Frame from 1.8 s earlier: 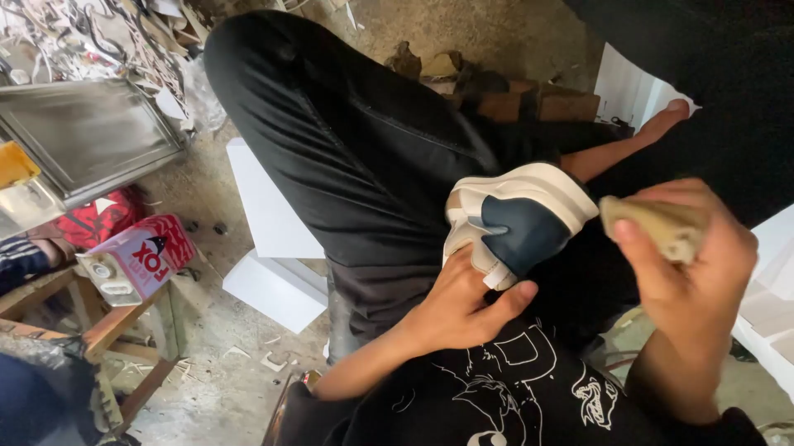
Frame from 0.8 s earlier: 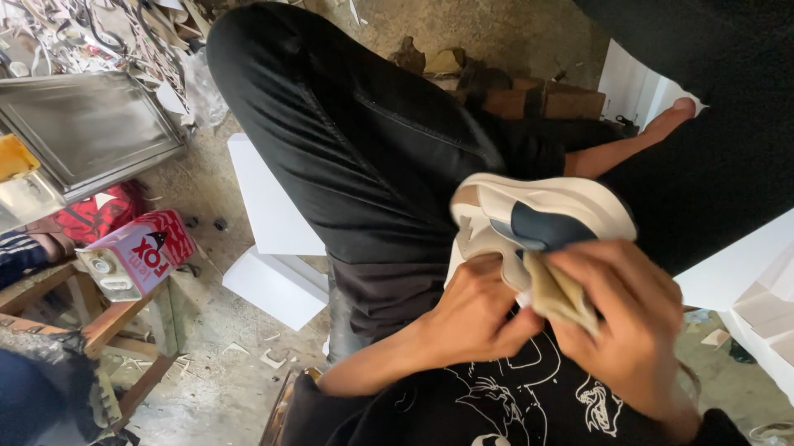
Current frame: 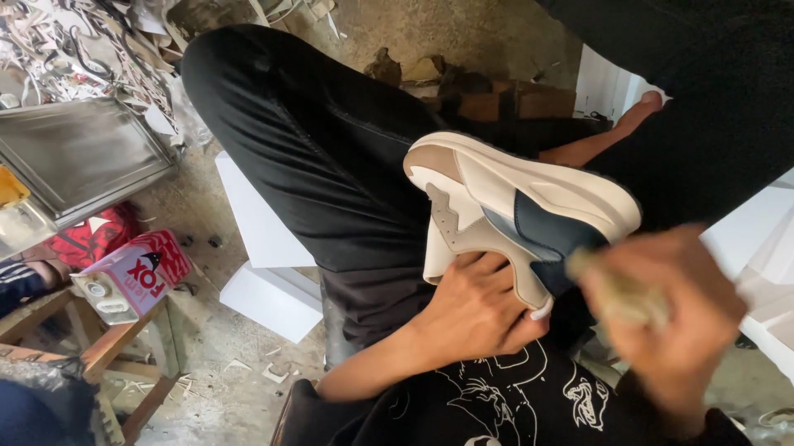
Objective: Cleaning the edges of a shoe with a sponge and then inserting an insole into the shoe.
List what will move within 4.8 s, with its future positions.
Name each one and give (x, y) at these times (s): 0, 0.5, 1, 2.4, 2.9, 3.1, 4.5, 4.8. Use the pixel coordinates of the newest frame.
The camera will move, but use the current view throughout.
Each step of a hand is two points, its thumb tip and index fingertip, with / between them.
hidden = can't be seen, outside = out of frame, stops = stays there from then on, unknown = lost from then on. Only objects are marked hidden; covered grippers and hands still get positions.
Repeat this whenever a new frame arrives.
beige, white and navy sneaker: (519, 211) (519, 211) (506, 229) (479, 206) (481, 204) (483, 224) (481, 224) (476, 221)
folded tan sponge: (618, 290) (591, 303) (630, 305) (467, 323) (467, 330) (572, 280) (517, 334) (516, 332)
left hand: (547, 303)/(521, 303) (544, 308)/(521, 306) (518, 362)/(450, 315) (468, 332)/(449, 307) (470, 309)/(447, 296) (490, 344)/(468, 305) (485, 334)/(459, 305) (489, 339)/(453, 312)
right hand: (579, 260)/(600, 266) (573, 306)/(578, 274) (594, 310)/(593, 285) (483, 308)/(443, 291) (460, 319)/(456, 301) (534, 273)/(548, 251) (483, 343)/(486, 309) (488, 341)/(485, 318)

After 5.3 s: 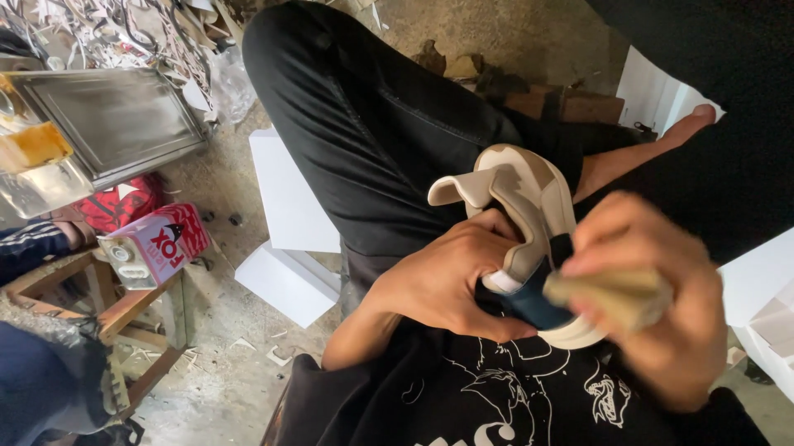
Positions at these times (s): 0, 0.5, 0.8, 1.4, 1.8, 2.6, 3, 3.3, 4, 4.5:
beige, white and navy sneaker: (531, 235) (535, 243) (529, 234) (522, 224) (525, 218) (572, 221) (584, 216) (580, 200) (579, 216) (536, 246)
folded tan sponge: (610, 295) (633, 253) (593, 302) (536, 342) (534, 353) (651, 319) (702, 304) (610, 311) (688, 337) (664, 240)
left hand: (532, 337)/(505, 299) (529, 332)/(509, 294) (533, 331)/(509, 295) (511, 335)/(502, 295) (524, 326)/(508, 295) (540, 298)/(518, 306) (568, 316)/(560, 300) (561, 315)/(575, 277) (526, 318)/(567, 254) (537, 382)/(459, 315)
right hand: (573, 303)/(567, 274) (592, 248)/(601, 239) (617, 320)/(555, 270) (537, 318)/(518, 306) (536, 334)/(513, 314) unknown

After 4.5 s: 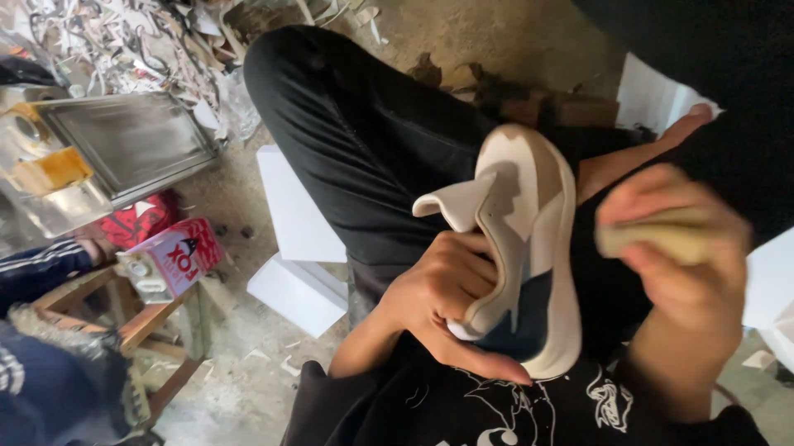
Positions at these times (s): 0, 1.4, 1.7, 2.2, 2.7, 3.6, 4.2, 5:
beige, white and navy sneaker: (521, 248) (458, 237) (459, 238) (458, 262) (475, 248) (480, 246) (451, 211) (460, 211)
folded tan sponge: (655, 238) (433, 312) (443, 310) (516, 198) (517, 263) (594, 214) (492, 248) (503, 223)
left hand: (525, 381)/(449, 317) (428, 302)/(436, 249) (433, 307)/(437, 237) (435, 286)/(448, 248) (459, 299)/(474, 280) (419, 302)/(464, 262) (448, 301)/(461, 233) (458, 300)/(471, 221)
right hand: (629, 250)/(633, 215) (462, 291)/(438, 283) (471, 289)/(442, 283) (506, 202)/(508, 192) (496, 280)/(494, 260) (564, 217)/(580, 204) (470, 236)/(485, 231) (485, 213)/(498, 208)

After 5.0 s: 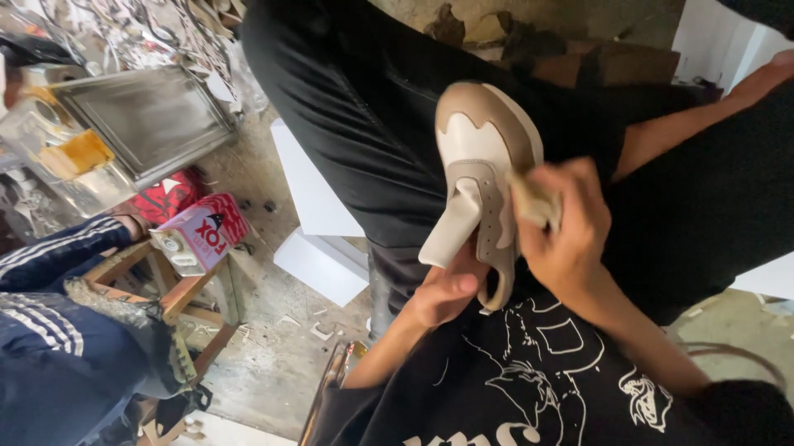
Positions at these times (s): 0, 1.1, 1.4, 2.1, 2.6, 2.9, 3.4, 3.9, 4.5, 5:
beige, white and navy sneaker: (484, 188) (473, 175) (470, 178) (471, 177) (471, 172) (472, 179) (471, 182) (465, 188) (467, 184) (476, 182)
folded tan sponge: (533, 201) (508, 194) (502, 198) (486, 222) (489, 225) (503, 190) (465, 269) (480, 303) (520, 152) (485, 83)
left hand: (481, 289)/(496, 199) (472, 247)/(476, 205) (469, 246)/(473, 205) (462, 243)/(468, 201) (467, 243)/(472, 201) (466, 243)/(475, 203) (411, 212)/(469, 203) (412, 215)/(463, 207) (473, 231)/(483, 226) (475, 233)/(484, 219)
right hand: (513, 189)/(529, 183) (499, 185)/(494, 181) (495, 178)/(497, 171) (495, 199)/(483, 195) (494, 207)/(490, 201) (511, 184)/(495, 179) (476, 251)/(455, 249) (494, 277)/(469, 276) (521, 150)/(506, 144) (475, 89)/(479, 77)

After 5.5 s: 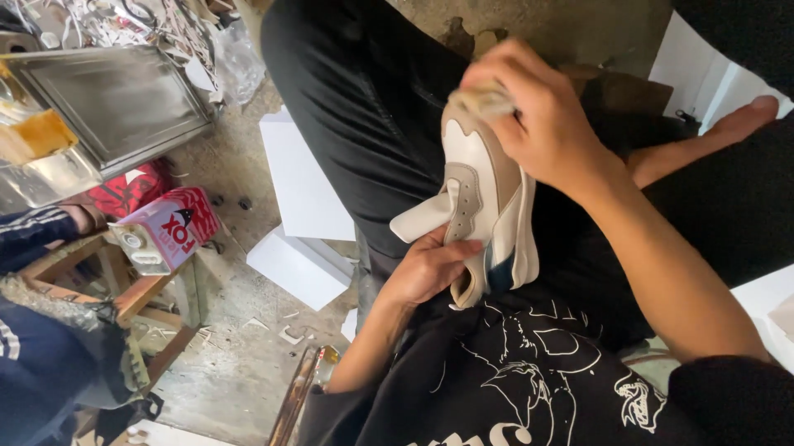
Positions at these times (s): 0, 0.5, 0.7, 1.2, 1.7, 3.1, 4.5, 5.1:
folded tan sponge: (481, 103) (491, 140) (457, 99) (501, 40) (522, 173) (539, 100) (507, 225) (509, 312)
left hand: (479, 246)/(489, 229) (486, 244)/(479, 251) (489, 243)/(481, 253) (493, 246)/(483, 256) (455, 226)/(493, 212) (504, 243)/(528, 205) (422, 223)/(506, 202) (401, 218)/(482, 206)
right hand: (481, 104)/(473, 96) (490, 138)/(474, 122) (479, 106)/(450, 94) (484, 61)/(484, 38) (511, 173)/(503, 168) (528, 91)/(542, 91) (514, 210)/(511, 197) (508, 296)/(494, 289)

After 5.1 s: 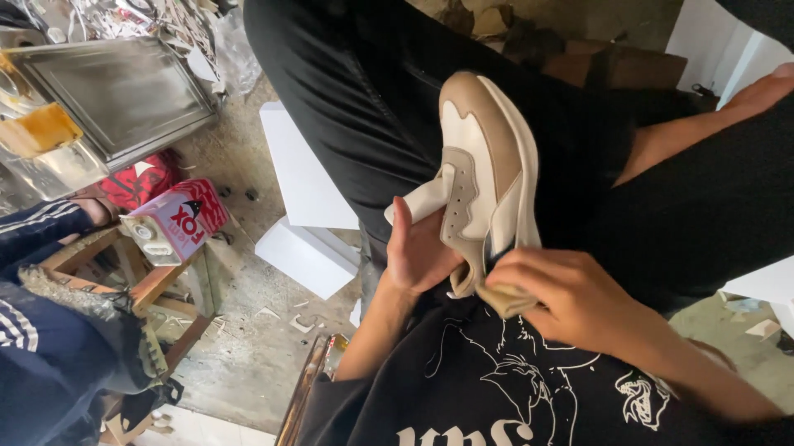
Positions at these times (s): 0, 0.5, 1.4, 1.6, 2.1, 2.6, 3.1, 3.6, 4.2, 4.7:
beige, white and navy sneaker: (486, 183) (488, 179) (487, 140) (486, 139) (531, 127) outside hidden outside hidden hidden
folded tan sponge: (506, 297) (495, 255) outside outside hidden hidden hidden hidden hidden hidden
left hand: (397, 203)/(480, 190) (407, 201)/(485, 184) (505, 222)/(487, 145) (512, 211)/(488, 141) (581, 213)/(551, 131) outside unknown
right hand: (506, 282)/(490, 275) (512, 235)/(492, 230) outside outside outside (664, 141)/outside outside outside outside outside

